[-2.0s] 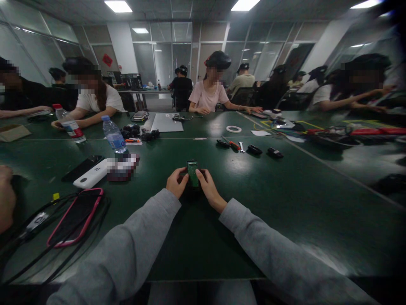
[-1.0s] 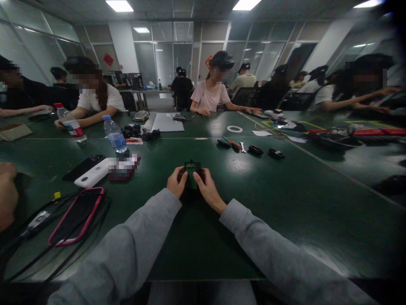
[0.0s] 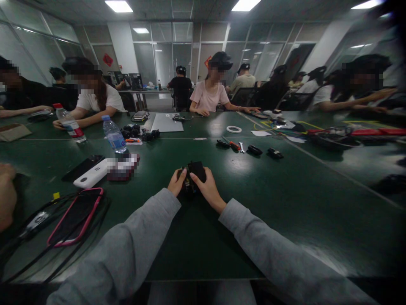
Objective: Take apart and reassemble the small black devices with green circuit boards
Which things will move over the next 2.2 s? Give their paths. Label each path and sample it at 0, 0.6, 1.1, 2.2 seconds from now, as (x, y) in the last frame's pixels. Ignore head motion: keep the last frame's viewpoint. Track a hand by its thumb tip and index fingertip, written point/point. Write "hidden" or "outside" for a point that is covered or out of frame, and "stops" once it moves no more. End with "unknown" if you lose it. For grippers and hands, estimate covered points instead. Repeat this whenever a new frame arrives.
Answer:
green circuit board: (188, 180) (186, 176) (186, 174) (195, 169)
left hand: (185, 170)/(187, 169) (179, 165)/(187, 166) (178, 165)/(185, 166) (192, 170)/(190, 162)
right hand: (193, 174)/(197, 169) (206, 167)/(206, 165) (209, 166)/(208, 161) (193, 176)/(200, 158)

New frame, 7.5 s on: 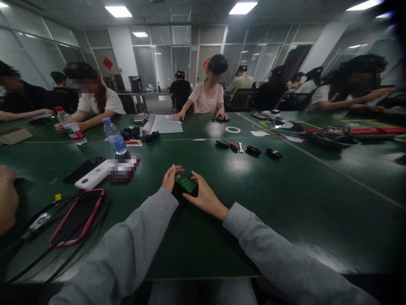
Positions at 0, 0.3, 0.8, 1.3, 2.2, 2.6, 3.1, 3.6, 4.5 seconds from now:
green circuit board: (186, 182) (187, 179) (190, 175) (184, 173) (183, 176) (185, 175) (188, 173) (192, 173) (192, 173)
black device casing: (186, 184) (188, 181) (192, 175) (192, 173) (190, 177) (191, 177) (195, 174) stops
left hand: (174, 165)/(181, 168) (174, 164)/(179, 165) (193, 178)/(185, 169) (192, 177)/(188, 170) (190, 173)/(188, 171) (187, 170)/(188, 171) (188, 172)/(187, 170) (191, 176)/(186, 170) (192, 178)/(186, 171)
right hand: (185, 195)/(191, 173) (192, 188)/(190, 174) (194, 184)/(197, 168) (195, 183)/(199, 166) (192, 187)/(193, 172) (192, 187)/(194, 173) (195, 180)/(198, 170) (197, 176)/(198, 171) (197, 177)/(198, 171)

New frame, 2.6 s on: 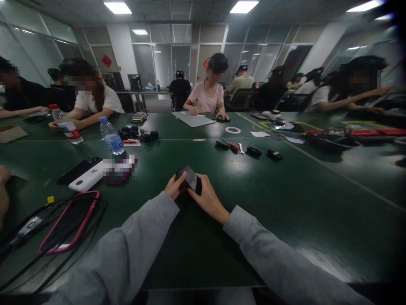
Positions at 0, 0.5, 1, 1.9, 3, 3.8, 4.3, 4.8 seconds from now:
left hand: (186, 172)/(187, 172) (187, 174)/(186, 172) (191, 178)/(185, 172) (191, 180)/(185, 172) (190, 178)/(184, 172) stops
right hand: (191, 189)/(193, 175) (194, 182)/(197, 172) stops

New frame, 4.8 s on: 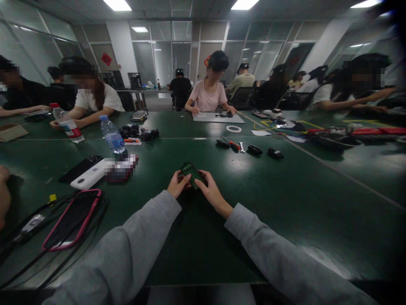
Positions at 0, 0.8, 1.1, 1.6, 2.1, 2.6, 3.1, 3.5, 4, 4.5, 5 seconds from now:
black device casing: (193, 175) (195, 176) (194, 176) (196, 177) (193, 173) (191, 173) (193, 173) (187, 173) (188, 173) (191, 171) (202, 163)
left hand: (191, 174)/(186, 172) (189, 173)/(186, 170) (184, 172)/(186, 170) (188, 173)/(190, 170) (193, 178)/(188, 171) (191, 175)/(188, 171) (188, 172)/(188, 171) (178, 166)/(187, 170) unknown
right hand: (196, 179)/(198, 172) (194, 183)/(197, 171) (193, 184)/(197, 171) (194, 182)/(199, 171) (196, 180)/(199, 170) (202, 175)/(198, 170) (196, 181)/(200, 166) (192, 187)/(194, 168) (189, 191)/(191, 169) (196, 182)/(197, 167) (213, 163)/(213, 160)

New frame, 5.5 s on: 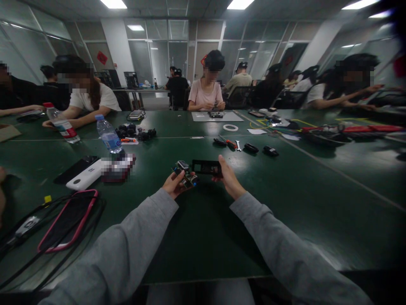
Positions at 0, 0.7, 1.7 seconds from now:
green circuit board: (185, 174) (185, 174) (204, 162)
black device casing: (207, 168) (203, 175) (203, 175)
right hand: (219, 157)/(215, 166) (217, 162)/(217, 157) (203, 170)/(206, 157)

